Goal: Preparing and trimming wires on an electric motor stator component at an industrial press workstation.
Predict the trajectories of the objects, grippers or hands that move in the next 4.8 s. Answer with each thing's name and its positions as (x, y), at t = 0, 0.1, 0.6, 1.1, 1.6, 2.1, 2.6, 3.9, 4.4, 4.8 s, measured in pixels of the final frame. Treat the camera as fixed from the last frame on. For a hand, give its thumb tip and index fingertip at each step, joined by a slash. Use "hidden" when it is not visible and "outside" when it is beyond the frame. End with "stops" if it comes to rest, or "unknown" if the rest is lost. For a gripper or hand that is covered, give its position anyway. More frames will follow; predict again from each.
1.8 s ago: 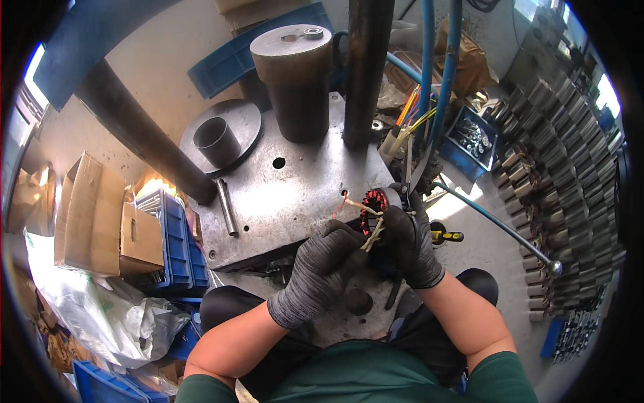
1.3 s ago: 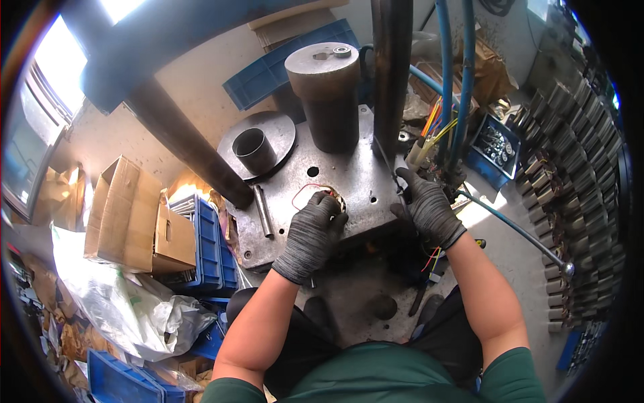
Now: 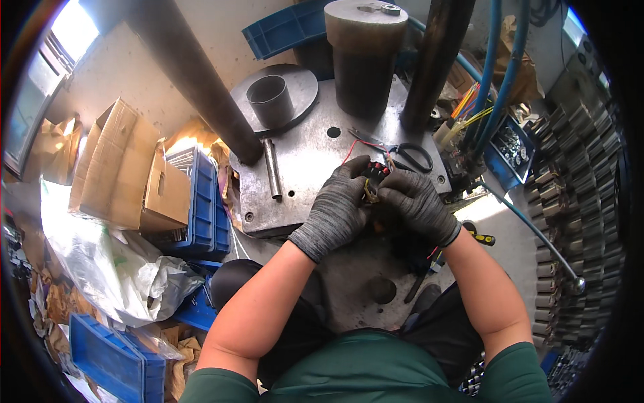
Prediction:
left hand: (371, 204)/(371, 175) (372, 204)/(372, 174) (374, 199)/(374, 174) (373, 201)/(368, 184) (368, 202)/(372, 184) (369, 203)/(364, 186) (379, 205)/(382, 190) (384, 210)/(379, 189) (380, 215)/(381, 188) (377, 211)/(381, 186)
right hand: (377, 201)/(378, 196) (376, 198)/(377, 192) (391, 180)/(386, 186) (409, 169)/(404, 181) (408, 176)/(407, 163) (379, 202)/(382, 149) (380, 199)/(383, 148) (395, 200)/(397, 193) (387, 210)/(388, 195) (387, 206)/(388, 197)

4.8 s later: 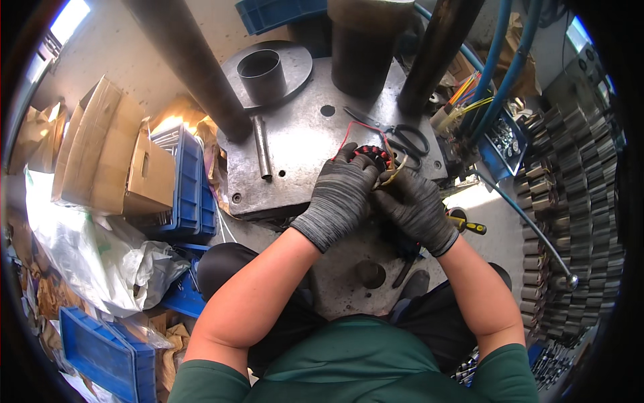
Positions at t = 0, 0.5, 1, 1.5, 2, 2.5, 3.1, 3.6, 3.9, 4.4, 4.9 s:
motor stator with red windings and lead wires: (372, 164) (373, 163) (368, 158) (408, 192) (442, 230) (446, 238) (448, 234) (437, 244) (433, 252) (434, 241) (443, 239)
left hand: (370, 194)/(375, 168) (366, 191)/(375, 167) (376, 183)/(377, 159) (399, 186)/(396, 184) (427, 245)/(424, 228) (419, 276)/(429, 241) (390, 265)/(393, 244) (410, 276)/(425, 251) (410, 285)/(419, 264) (411, 271)/(414, 257) (423, 262)/(418, 272)
right hand: (382, 189)/(384, 180) (380, 186)/(386, 182) (388, 179)/(413, 127) (415, 217)/(406, 168) (410, 273)/(447, 195) (422, 281)/(461, 205) (432, 270)/(453, 200) (417, 279)/(440, 208) (410, 298)/(429, 218) (425, 254)/(426, 217) (439, 253)/(439, 210)

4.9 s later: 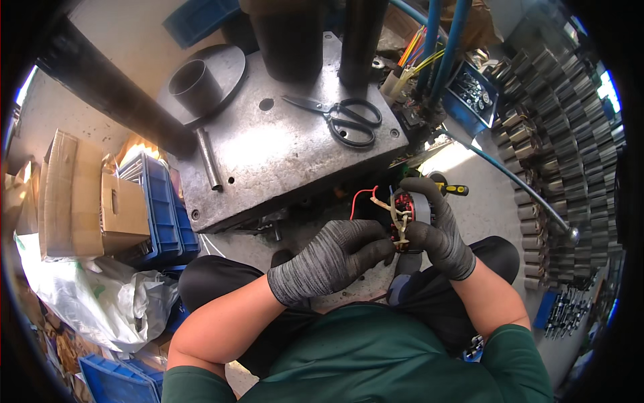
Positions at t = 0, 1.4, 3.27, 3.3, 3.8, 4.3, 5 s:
motor stator with red windings and lead wires: (413, 215) (406, 210) (407, 217) (406, 217) (401, 222) (409, 221) (426, 213)
left hand: (393, 245)/(392, 254) (385, 249)/(394, 228) (372, 242)/(386, 220) (373, 242)/(384, 221) (368, 241)/(372, 229) (361, 244)/(373, 228) (369, 226)/(375, 210)
right hand: (408, 232)/(403, 182) (391, 232)/(396, 185) (388, 255)/(394, 188) (388, 253)/(395, 189) (388, 244)/(401, 188) (396, 248)/(405, 189) (413, 236)/(411, 181)

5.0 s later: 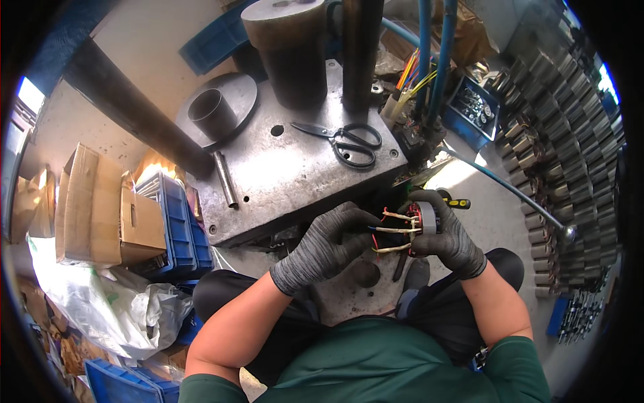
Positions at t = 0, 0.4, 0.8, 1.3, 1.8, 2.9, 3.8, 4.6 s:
motor stator with red windings and lead wires: (424, 226) (412, 225) (410, 221) (400, 231) (398, 234) (391, 237) (414, 227) (415, 214)
short beige wire sleeve: (394, 230) hidden hidden hidden hidden hidden (386, 243) (377, 229)
left hand: (371, 239)/(376, 225) (379, 245)/(377, 234) (375, 243)/(374, 234) (377, 251)/(382, 238) (377, 248)/(377, 238) (375, 253)/(375, 244) (370, 249)/(370, 239) (351, 236)/(348, 229)
right hand: (411, 247)/(410, 197) (397, 256)/(401, 200) (389, 250)/(402, 194) (389, 254)/(397, 202) (388, 251)/(398, 201) (383, 257)/(391, 208) (398, 260)/(405, 200) (401, 247)/(403, 188)

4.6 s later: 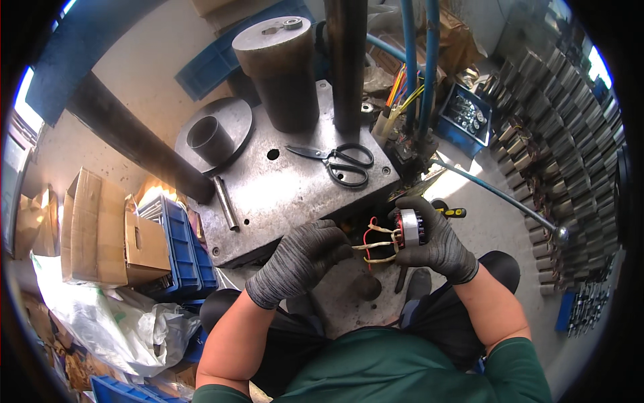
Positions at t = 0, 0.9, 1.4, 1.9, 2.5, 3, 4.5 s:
motor stator with red windings and lead wires: (409, 229) (408, 225) (409, 221) (400, 247) (423, 244) (459, 214) (398, 227)
short beige wire sleeve: (372, 245) (370, 236) (366, 235) (364, 255) (361, 286) (283, 221) (273, 202)
left hand: (347, 253)/(344, 247) (350, 244)/(345, 235) (354, 236)/(349, 225) (364, 279)/(369, 264) (348, 293)/(342, 287) (277, 229)/(283, 214) (377, 262)/(384, 244)
right hand: (396, 260)/(396, 204) (397, 247)/(395, 204) (390, 251)/(400, 199) (385, 279)/(386, 227) (411, 281)/(419, 212) (450, 241)/(446, 179) (389, 242)/(390, 204)

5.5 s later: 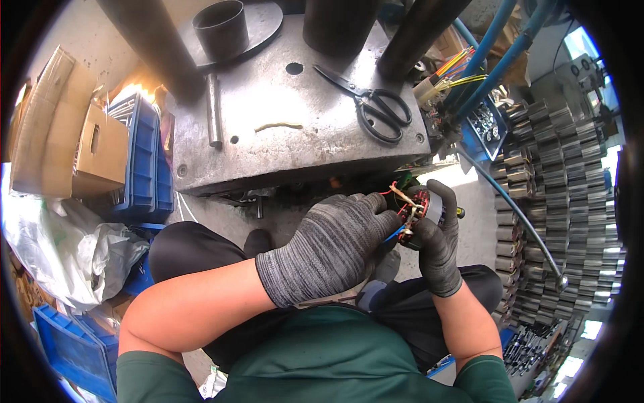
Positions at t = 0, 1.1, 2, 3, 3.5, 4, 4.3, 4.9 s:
motor stator with red windings and lead wires: (423, 214) (422, 216) (438, 237) (419, 240) (434, 244) (411, 232) (409, 231) (404, 228)
left hand: (383, 247)/(393, 221) (387, 246)/(381, 228) (380, 281)/(369, 266) (385, 274)/(397, 250) (389, 285)/(404, 259) (386, 252)/(401, 234) (384, 247)/(398, 232) (380, 239)/(389, 222)
right hand: (419, 226)/(425, 183) (416, 229)/(421, 182) (419, 263)/(432, 203) (389, 267)/(423, 206) (407, 267)/(437, 208) (417, 216)/(404, 198) (415, 215)/(402, 195) (408, 211)/(401, 196)

